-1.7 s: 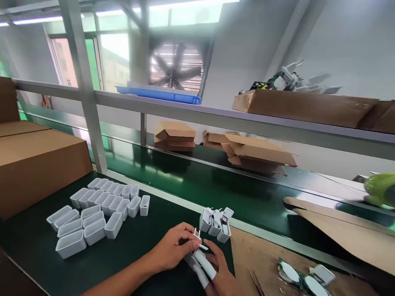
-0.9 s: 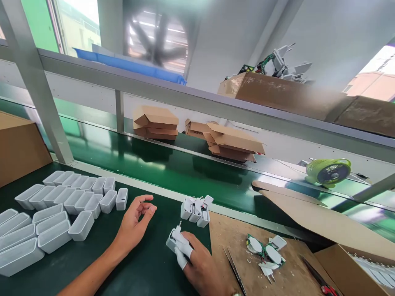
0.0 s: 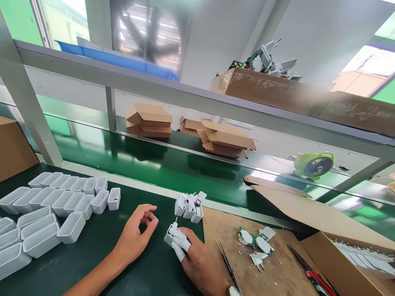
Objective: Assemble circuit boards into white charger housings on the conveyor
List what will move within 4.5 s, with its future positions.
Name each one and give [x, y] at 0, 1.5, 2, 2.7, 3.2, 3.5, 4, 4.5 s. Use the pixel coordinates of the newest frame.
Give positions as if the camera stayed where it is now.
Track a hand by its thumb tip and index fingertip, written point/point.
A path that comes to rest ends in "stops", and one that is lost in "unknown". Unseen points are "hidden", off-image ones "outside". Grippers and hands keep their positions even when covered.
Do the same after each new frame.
white charger with plug cap: [173, 235] [175, 238] [172, 234] [170, 237] [166, 234] [163, 207] [172, 207] [172, 207]
white charger housing: [114, 198] [114, 198] [114, 198] [114, 198] [114, 198] [114, 198] [132, 213] [154, 232]
left hand: [156, 218]/[156, 210] [169, 252]/[162, 218] [165, 243]/[157, 211] [168, 247]/[168, 220] [167, 244]/[161, 214] [169, 213]/[159, 190] [136, 203]/[133, 195] [159, 237]/[151, 238]
right hand: [181, 245]/[169, 234] [181, 233]/[168, 236] [180, 244]/[173, 225] [178, 252]/[170, 233] [177, 260]/[172, 235] [180, 259]/[175, 235] [175, 258]/[169, 240] [251, 254]/[240, 237]

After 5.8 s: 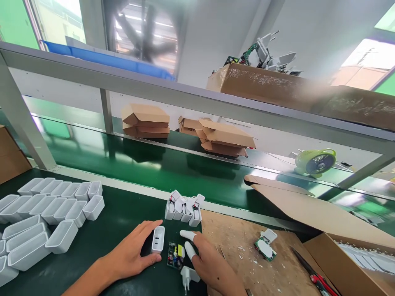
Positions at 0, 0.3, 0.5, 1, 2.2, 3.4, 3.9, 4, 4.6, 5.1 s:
white charger housing: [158, 240] [158, 240] [156, 241] hidden [159, 243] [162, 249] [162, 247] [162, 246] [163, 243] [168, 242]
green circuit board with plug: [176, 256] [179, 256] [179, 253] [177, 243] [168, 245] [168, 250] hidden hidden hidden hidden
right hand: [186, 252]/[177, 238] [187, 284]/[178, 240] [193, 269]/[181, 247] [184, 262]/[183, 230] [177, 261]/[173, 231] [171, 266]/[165, 234] unknown

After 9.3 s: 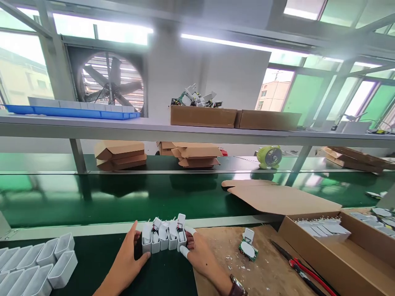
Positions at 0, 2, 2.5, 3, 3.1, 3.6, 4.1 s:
white charger with plug cap: [156, 239] [121, 204] stops
white charger housing: [147, 240] [115, 204] stops
white charger housing: [63, 269] hidden hidden [71, 256] [71, 254] [134, 256] [140, 265]
green circuit board with plug: hidden [235, 210] [213, 256] [181, 248] [161, 266] [152, 275] [155, 258]
row of open white chargers: [173, 236] [135, 203] stops
right hand: [181, 249]/[176, 232] [230, 203]/[232, 200] [226, 273]/[210, 250] [186, 243]/[182, 238] [168, 255]/[164, 252] [166, 282]/[152, 260] [164, 266]/[159, 244]

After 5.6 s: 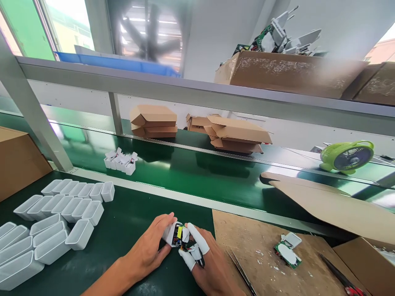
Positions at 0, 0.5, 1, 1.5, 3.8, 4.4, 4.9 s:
white charger housing: [170, 233] [169, 234] [169, 234] [169, 235] [181, 251] [180, 245] [187, 237]
left hand: [167, 240]/[174, 217] [167, 241]/[173, 217] [168, 241]/[172, 217] [168, 241]/[172, 218] [181, 238]/[184, 225] [171, 230]/[174, 213] [165, 219]/[165, 208]
right hand: [190, 249]/[186, 225] [190, 248]/[187, 224] [188, 248]/[186, 226] [188, 248]/[185, 226] [173, 271]/[175, 250] [183, 256]/[176, 245] [189, 245]/[182, 237]

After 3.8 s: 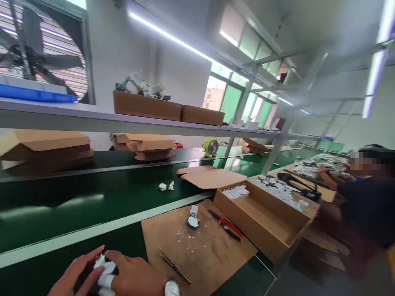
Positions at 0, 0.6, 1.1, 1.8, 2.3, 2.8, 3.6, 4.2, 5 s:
white charger housing: [104, 275] [99, 271] [110, 256] [117, 254] [114, 262] [116, 258] [121, 250] [120, 248] [109, 254]
green circuit board with plug: [163, 187] [163, 187] [163, 187] [163, 187] [150, 191] [163, 215] stops
left hand: [99, 262]/[105, 246] [84, 262]/[89, 241] [74, 256]/[77, 244] [119, 201]/[121, 192] [155, 196]/[155, 192] [126, 216]/[128, 214] [109, 255]/[126, 239] [87, 252]/[92, 234] [115, 262]/[99, 237]
right hand: outside/[96, 281] [106, 279]/[95, 274] [114, 262]/[104, 260] [130, 267]/[119, 263] [123, 273]/[119, 264] unknown

